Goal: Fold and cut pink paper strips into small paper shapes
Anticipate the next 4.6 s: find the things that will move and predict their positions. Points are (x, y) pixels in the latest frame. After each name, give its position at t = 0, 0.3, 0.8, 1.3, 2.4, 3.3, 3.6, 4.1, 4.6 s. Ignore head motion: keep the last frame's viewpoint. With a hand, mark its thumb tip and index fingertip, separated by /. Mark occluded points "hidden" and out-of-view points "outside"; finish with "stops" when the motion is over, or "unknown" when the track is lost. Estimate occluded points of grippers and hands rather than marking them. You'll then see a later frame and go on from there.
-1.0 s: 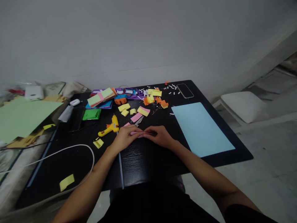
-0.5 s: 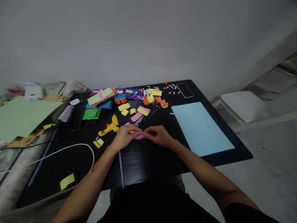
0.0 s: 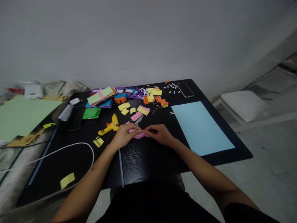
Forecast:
pink folded paper strip: (138, 134) (139, 131) (145, 125) (140, 127) (140, 137) (142, 135) (142, 129) (144, 132) (145, 136)
left hand: (142, 131)/(142, 131) (136, 125)/(135, 126) (131, 119)/(132, 119) (143, 127)/(138, 130) (142, 134)/(144, 132) (142, 132)/(141, 135) (141, 127)/(141, 129) (145, 130)/(143, 131) (142, 129)/(142, 128)
right hand: (145, 133)/(143, 133) (146, 129)/(145, 130) (148, 124)/(147, 124) (143, 130)/(144, 130) (149, 130)/(146, 129) (150, 122)/(150, 121) (145, 130)/(145, 126) (145, 131)/(145, 128) (147, 129)/(145, 128)

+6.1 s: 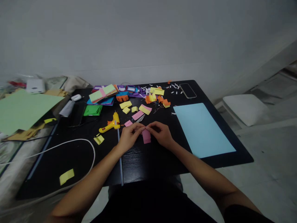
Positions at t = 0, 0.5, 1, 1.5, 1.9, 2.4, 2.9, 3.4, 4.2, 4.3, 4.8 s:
pink folded paper strip: (146, 135) (147, 134) (146, 135) (147, 135) (147, 136) (146, 134) (147, 127) (141, 124) (138, 127) stops
left hand: (144, 128)/(145, 128) (146, 129)/(146, 127) (148, 131)/(147, 132) (148, 132)/(146, 135) (149, 133)/(146, 137) (147, 131)/(145, 135) (143, 129)/(145, 129) (138, 124)/(136, 117) (142, 128)/(143, 125) (142, 128)/(143, 125) (143, 129)/(144, 129)
right hand: (146, 128)/(147, 128) (148, 126)/(148, 127) (148, 126)/(147, 127) (149, 124)/(148, 126) (148, 126)/(147, 127) (149, 124)/(149, 127) (150, 124)/(147, 124) (149, 126)/(149, 121) (145, 130)/(143, 126) (146, 130)/(144, 126) (145, 131)/(144, 128)

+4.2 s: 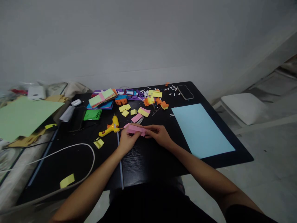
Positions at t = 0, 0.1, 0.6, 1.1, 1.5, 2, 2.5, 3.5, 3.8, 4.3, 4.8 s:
pink folded paper strip: (137, 130) (137, 130) (137, 132) (138, 132) (138, 133) (138, 132) (140, 132) stops
left hand: (142, 130)/(142, 128) (142, 130)/(142, 128) (142, 132)/(143, 132) (143, 130)/(143, 130) (143, 130)/(143, 130) (143, 130)/(143, 130) (143, 131)/(144, 129) (143, 131)/(144, 129) (143, 135)/(146, 128) (146, 138)/(147, 128) (147, 136)/(146, 129)

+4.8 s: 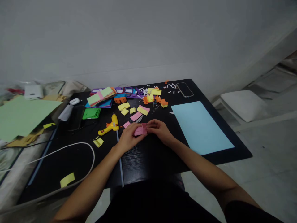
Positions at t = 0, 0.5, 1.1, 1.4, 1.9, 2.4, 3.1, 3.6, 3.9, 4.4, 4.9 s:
pink folded paper strip: (141, 130) (141, 131) (143, 128) (144, 128) (146, 129) (146, 128) (146, 129) (147, 127) (144, 127) (142, 127) (139, 126)
right hand: (146, 130)/(148, 125) (142, 135)/(143, 131) (146, 131)/(144, 126) (146, 131)/(144, 127) (146, 130)/(147, 129) (146, 130)/(148, 129) (146, 129)/(146, 127) (146, 128)/(149, 128) (143, 131)/(148, 128) (146, 131)/(145, 128) (147, 131)/(143, 128)

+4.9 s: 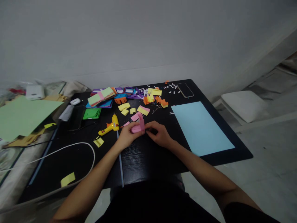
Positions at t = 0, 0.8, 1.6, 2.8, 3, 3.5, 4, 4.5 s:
right hand: (147, 132)/(144, 129) (145, 132)/(144, 132) (144, 133)/(145, 131) (146, 130)/(144, 128) (145, 129)/(146, 128) (145, 130)/(145, 125) (144, 130)/(145, 126) (144, 132)/(143, 122)

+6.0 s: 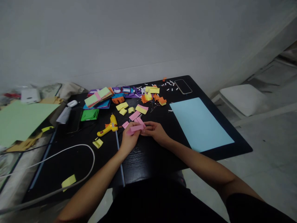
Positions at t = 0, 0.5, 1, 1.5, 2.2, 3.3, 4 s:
left hand: (141, 128)/(141, 127) (140, 128)/(140, 126) (140, 129)/(141, 126) (139, 129)/(136, 122) (140, 130)/(140, 124) (141, 127)/(141, 128) (140, 128)/(140, 124)
right hand: (141, 132)/(141, 124) (142, 132)/(141, 125) (141, 131)/(142, 126) (141, 130)/(145, 126) (143, 127)/(145, 125) (148, 128)/(145, 124) (145, 127)/(149, 122)

